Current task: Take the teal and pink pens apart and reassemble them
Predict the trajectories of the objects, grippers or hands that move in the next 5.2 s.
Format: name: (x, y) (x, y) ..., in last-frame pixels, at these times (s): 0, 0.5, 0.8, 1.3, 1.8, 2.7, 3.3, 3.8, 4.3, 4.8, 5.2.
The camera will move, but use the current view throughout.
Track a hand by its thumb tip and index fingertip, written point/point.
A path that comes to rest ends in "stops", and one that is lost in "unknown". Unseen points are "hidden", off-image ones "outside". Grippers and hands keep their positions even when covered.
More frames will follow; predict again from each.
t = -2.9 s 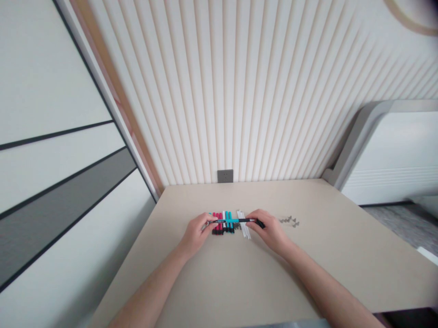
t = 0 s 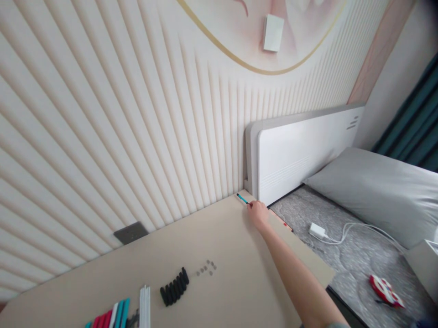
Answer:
assembled teal pen with black grip: (244, 200) (245, 200) (244, 201) (240, 210) stops
teal pen barrel: (88, 325) (88, 325) (88, 325) (88, 325) (88, 325) (88, 325) outside outside outside outside outside
right hand: (250, 205)/(250, 208) (249, 205)/(251, 207) (249, 207)/(251, 209) (215, 221)/(216, 211) (152, 300)/(148, 296) (150, 315)/(146, 317) (148, 319)/(144, 321) (146, 321)/(143, 325) outside outside outside

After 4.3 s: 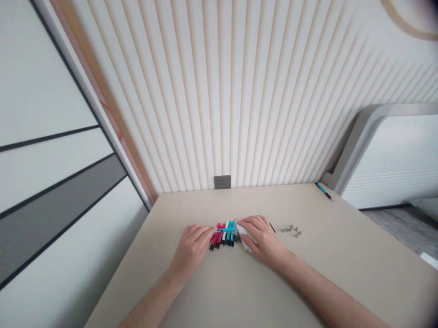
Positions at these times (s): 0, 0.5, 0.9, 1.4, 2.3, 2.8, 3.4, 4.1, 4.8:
teal pen barrel: (223, 231) (231, 231) (229, 236) (228, 238) (225, 231) (205, 215) (215, 223) (202, 219) (206, 218)
small white pen clicker piece: hidden hidden hidden hidden hidden hidden hidden (198, 234) (222, 230)
left hand: (211, 237)/(218, 231) (222, 233)/(226, 228) (219, 240)/(222, 235) (218, 241)/(222, 235) (215, 236)/(218, 232) (197, 223)/(199, 219) (205, 228)/(208, 225) (195, 223)/(198, 222) (200, 224)/(202, 222)
right hand: (244, 235)/(237, 226) (243, 236)/(238, 233) (241, 240)/(235, 236) (241, 241)/(234, 236) (245, 233)/(239, 227) (246, 233)/(242, 232) (245, 236)/(240, 235) (202, 239)/(201, 240) (222, 235)/(223, 237)

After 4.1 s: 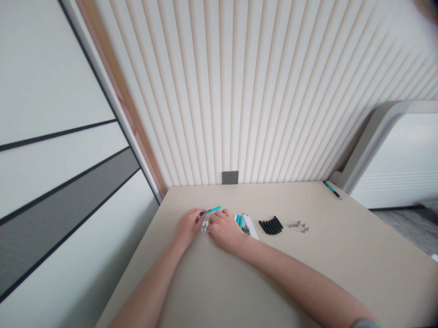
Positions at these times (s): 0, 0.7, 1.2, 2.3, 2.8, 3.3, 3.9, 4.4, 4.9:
teal pen barrel: (211, 211) (214, 211) (234, 223) (238, 227) (229, 222) (236, 227) stops
thin white ink refill: hidden hidden hidden hidden hidden hidden (254, 226) (254, 226) (251, 210)
small white pen clicker piece: (207, 225) (230, 222) (248, 220) (252, 227) hidden hidden hidden hidden hidden
left hand: (204, 215)/(207, 214) (209, 216)/(211, 214) (226, 228)/(229, 224) (229, 231)/(231, 228) (227, 227)/(229, 224) (228, 230)/(230, 228) stops
right hand: (211, 230)/(210, 231) (231, 227)/(231, 228) (250, 222)/(249, 223) (249, 229)/(248, 223) (253, 228)/(252, 230) (253, 228)/(256, 228) (256, 225)/(259, 228) (252, 219)/(253, 222) (253, 213)/(252, 216)

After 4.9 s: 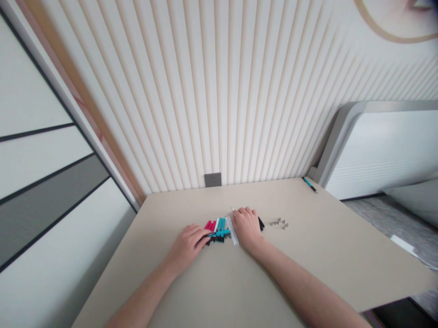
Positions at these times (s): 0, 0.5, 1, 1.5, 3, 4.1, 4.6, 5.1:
thin white ink refill: (234, 212) (235, 208) (232, 207) (245, 215) (235, 228) (236, 228) (234, 235) (234, 232)
right hand: (235, 216)/(235, 218) (239, 212)/(235, 213) (234, 209)/(232, 207) (248, 214)/(237, 211) (243, 229)/(238, 231) (246, 229)/(241, 229) (240, 235)/(237, 237) (238, 238)/(232, 227)

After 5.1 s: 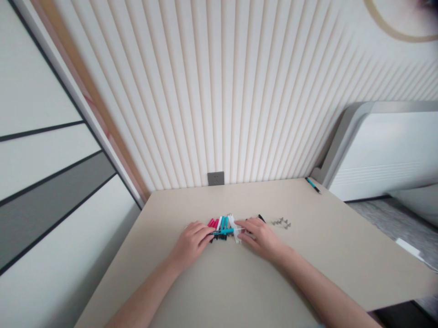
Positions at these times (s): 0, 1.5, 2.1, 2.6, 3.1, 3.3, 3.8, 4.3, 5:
teal pen barrel: (222, 232) (219, 234) (210, 221) (213, 223) (214, 225) (214, 226) (215, 227) (217, 229) (220, 233)
thin white ink refill: (236, 231) (232, 233) (225, 215) (228, 218) (230, 221) (231, 221) (232, 222) (232, 226) (234, 230)
small metal pen spring: hidden hidden hidden (231, 234) (233, 229) (241, 223) (241, 220) (242, 224) (238, 228)
left hand: (212, 237)/(216, 233) (211, 238)/(215, 235) (204, 227)/(207, 223) (206, 229)/(209, 225) (207, 230)/(210, 227) (208, 231)/(210, 228) (208, 232)/(211, 229) (208, 233)/(212, 230) (212, 237)/(215, 234)
right hand: (241, 237)/(234, 226) (239, 232)/(242, 239) (238, 232)/(234, 223) (235, 236)/(230, 233) (236, 232)/(235, 234) (243, 227)/(241, 229) (245, 224)/(241, 225) (245, 224)/(239, 225) (244, 230)/(236, 230)

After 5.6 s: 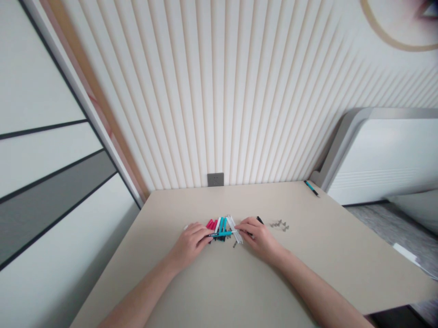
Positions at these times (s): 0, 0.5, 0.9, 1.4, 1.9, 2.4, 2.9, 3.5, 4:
teal pen barrel: (220, 234) (220, 233) (219, 236) (214, 228) stops
thin white ink refill: (234, 231) (234, 231) (233, 233) (231, 227) stops
black pen grip section: hidden hidden hidden hidden (252, 228) (249, 227) (249, 216) (246, 218) (240, 222)
left hand: (211, 238)/(215, 235) (211, 237)/(215, 234) (211, 240)/(215, 238) (207, 232)/(211, 229) stops
right hand: (242, 232)/(234, 230) (241, 231)/(235, 229) (240, 233)/(236, 229) (247, 223)/(241, 219) (245, 229)/(243, 223) (241, 230)/(240, 222) (247, 217)/(245, 214) (252, 214)/(250, 216) (246, 222)/(245, 220)

